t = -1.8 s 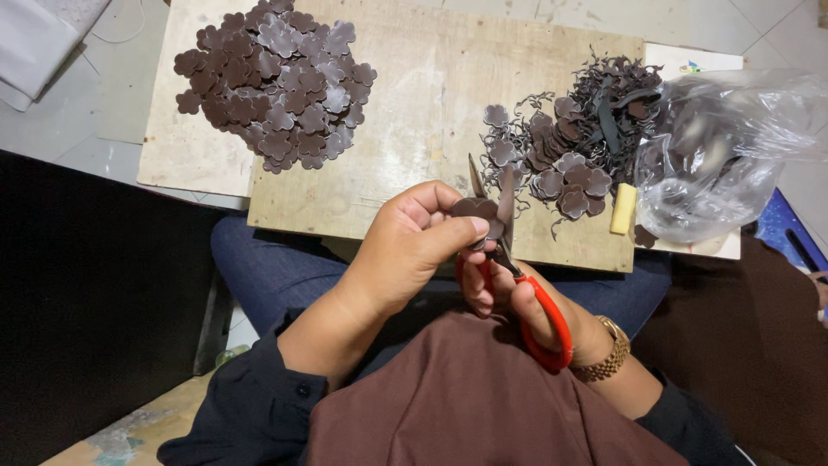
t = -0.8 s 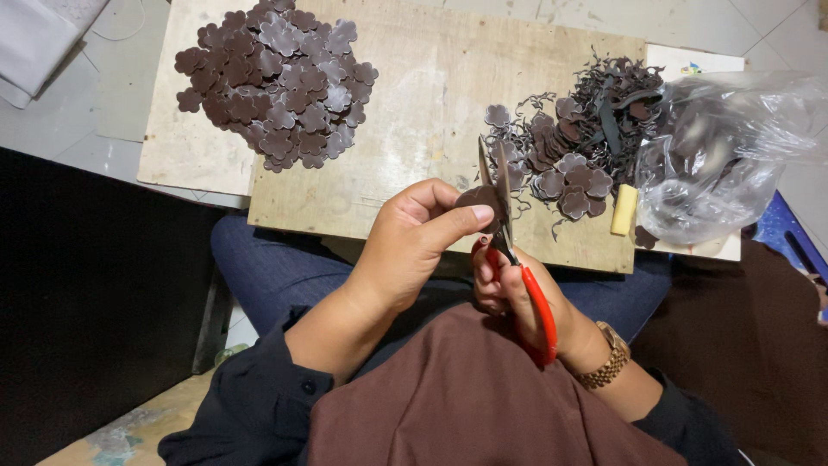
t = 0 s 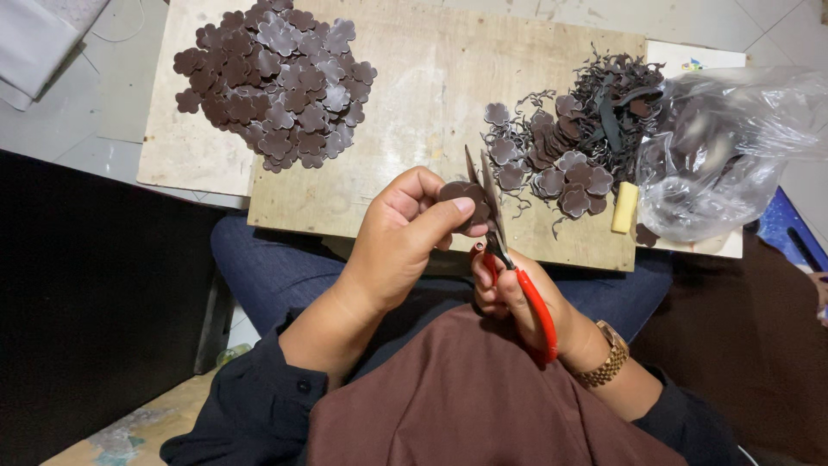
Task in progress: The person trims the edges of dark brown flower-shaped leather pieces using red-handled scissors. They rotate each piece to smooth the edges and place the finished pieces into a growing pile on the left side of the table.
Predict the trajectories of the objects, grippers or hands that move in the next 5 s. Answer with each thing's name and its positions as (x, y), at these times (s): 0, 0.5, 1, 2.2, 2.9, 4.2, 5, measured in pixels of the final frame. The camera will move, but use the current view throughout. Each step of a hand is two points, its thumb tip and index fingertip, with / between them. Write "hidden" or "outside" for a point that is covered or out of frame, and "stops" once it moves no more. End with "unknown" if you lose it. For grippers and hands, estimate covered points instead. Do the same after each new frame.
brown leather flower piece: (463, 205) (451, 198) (434, 189) (446, 184) (452, 183) stops
left hand: (462, 202)/(452, 205) (455, 199)/(446, 197) (443, 192)/(445, 198) (447, 188)/(451, 191) (453, 188)/(453, 194) (458, 196)/(463, 197) (461, 197)/(464, 201)
right hand: (509, 275)/(486, 288) (504, 275)/(488, 293) (502, 281)/(476, 289) (496, 269)/(479, 286) (497, 265)/(476, 281) stops

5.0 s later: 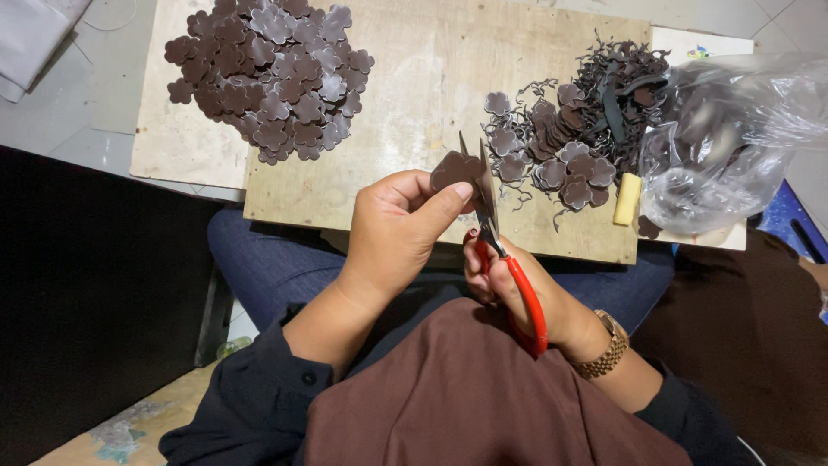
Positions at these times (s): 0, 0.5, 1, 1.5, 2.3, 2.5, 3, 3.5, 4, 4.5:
brown leather flower piece: (457, 176) (450, 174) (449, 173) (458, 184) (455, 183) (466, 197) (470, 200) (474, 199) (465, 197) (441, 180)
left hand: (459, 191)/(462, 195) (456, 189)/(458, 196) (450, 188)/(450, 198) (458, 196)/(456, 209) (453, 191)/(450, 189) (461, 204)/(458, 199) (463, 206)/(462, 202) (472, 204)/(468, 212) (462, 203)/(457, 204) (443, 187)/(447, 184)
right hand: (498, 267)/(472, 274) (499, 267)/(478, 275) (494, 270)/(478, 277) (501, 274)/(474, 278) (502, 275)/(474, 278) (507, 275)/(465, 272) (508, 264)/(456, 250) (505, 254)/(479, 270) (504, 260)/(483, 277) (486, 257)/(474, 269)

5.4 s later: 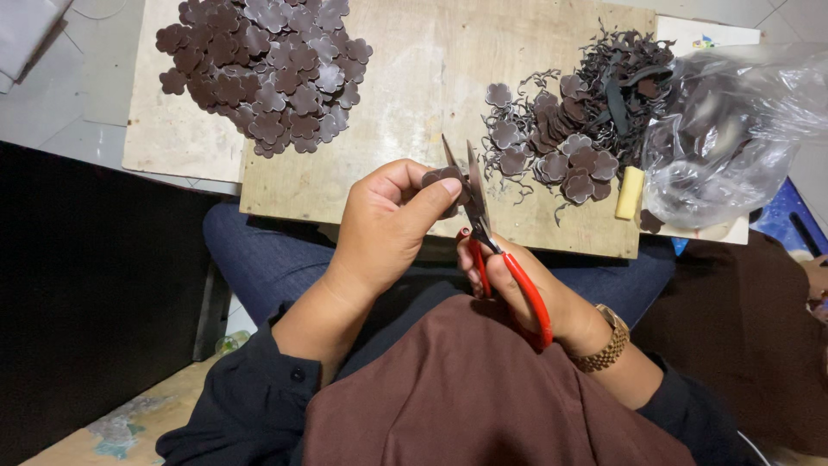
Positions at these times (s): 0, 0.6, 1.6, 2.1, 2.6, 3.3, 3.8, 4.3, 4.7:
right hand: (494, 258)/(457, 261) (494, 255)/(471, 271) (499, 255)/(473, 272) (495, 259)/(480, 276) stops

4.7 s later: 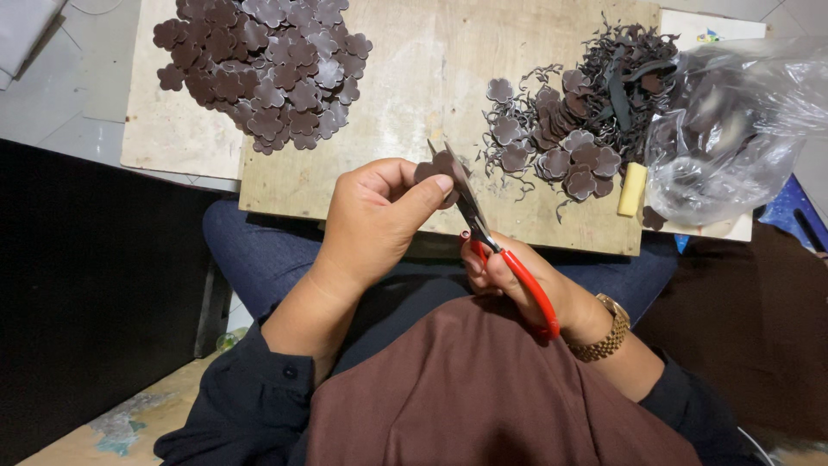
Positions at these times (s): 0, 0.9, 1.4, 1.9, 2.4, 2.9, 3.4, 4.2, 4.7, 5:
brown leather flower piece: (440, 176) (448, 183) (458, 191) (466, 196) (470, 195) (462, 193) (452, 190) (437, 185) stops
left hand: (442, 181)/(442, 195) (448, 191)/(446, 188) (456, 195)/(459, 193) (463, 200)/(463, 206) (472, 198)/(468, 206) (463, 198)/(458, 207) (453, 197)/(450, 201) (436, 187)/(441, 188) (439, 193)/(441, 195) (436, 193)/(438, 195)
right hand: (495, 257)/(481, 275) (494, 255)/(471, 273) (507, 262)/(461, 266) (505, 254)/(462, 263) (500, 247)/(478, 268) (501, 253)/(481, 271) (494, 251)/(480, 272) (496, 247)/(476, 268) (495, 251)/(481, 274) (490, 253)/(481, 274)

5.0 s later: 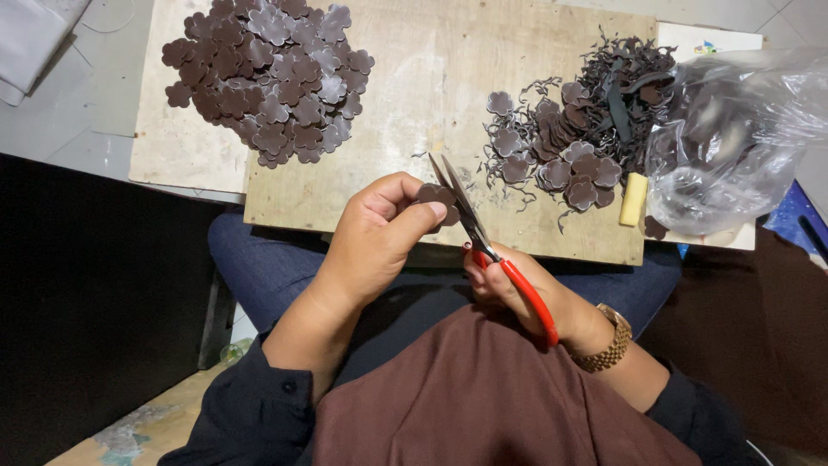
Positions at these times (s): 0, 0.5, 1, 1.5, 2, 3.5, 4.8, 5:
brown leather flower piece: (437, 203) (431, 189) (434, 197) (437, 187) (441, 189) (467, 213) (467, 206) (465, 206)
left hand: (436, 208)/(438, 210) (428, 195)/(429, 185) (426, 192)/(430, 186) (441, 198)/(431, 180) (448, 199)/(433, 180) (463, 213)/(457, 219) (467, 209)/(459, 215) (461, 206)/(457, 214)
right hand: (490, 267)/(482, 287) (489, 266)/(479, 282) (485, 278)/(454, 261) (491, 271)/(450, 250) (487, 264)/(461, 273) (509, 273)/(461, 267) (501, 260)/(481, 282) (502, 260)/(482, 282)

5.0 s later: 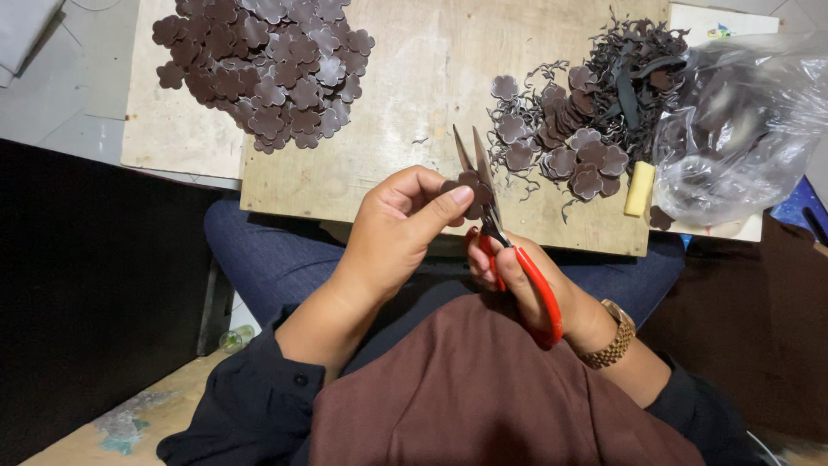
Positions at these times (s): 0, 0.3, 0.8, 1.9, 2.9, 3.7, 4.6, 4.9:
red-handled scissors: (499, 234) (497, 235) (494, 236) (488, 237) (482, 240) (521, 205) (586, 202) (608, 174)
brown leather flower piece: (467, 195) (461, 194) (449, 192) (420, 170) (426, 184) (433, 170) hidden hidden
left hand: (463, 195)/(458, 203) (458, 193)/(454, 201) (446, 185)/(446, 188) (430, 178)/(424, 155) (440, 192)/(410, 163) (426, 179)/(427, 156) (468, 228)/(425, 147) (500, 204)/(464, 124)
right hand: (504, 251)/(483, 274) (504, 254)/(486, 276) (499, 255)/(484, 275) (497, 258)/(480, 275) (485, 265)/(479, 277) (529, 219)/(506, 243) (561, 205)/(553, 219) (579, 173)/(583, 196)

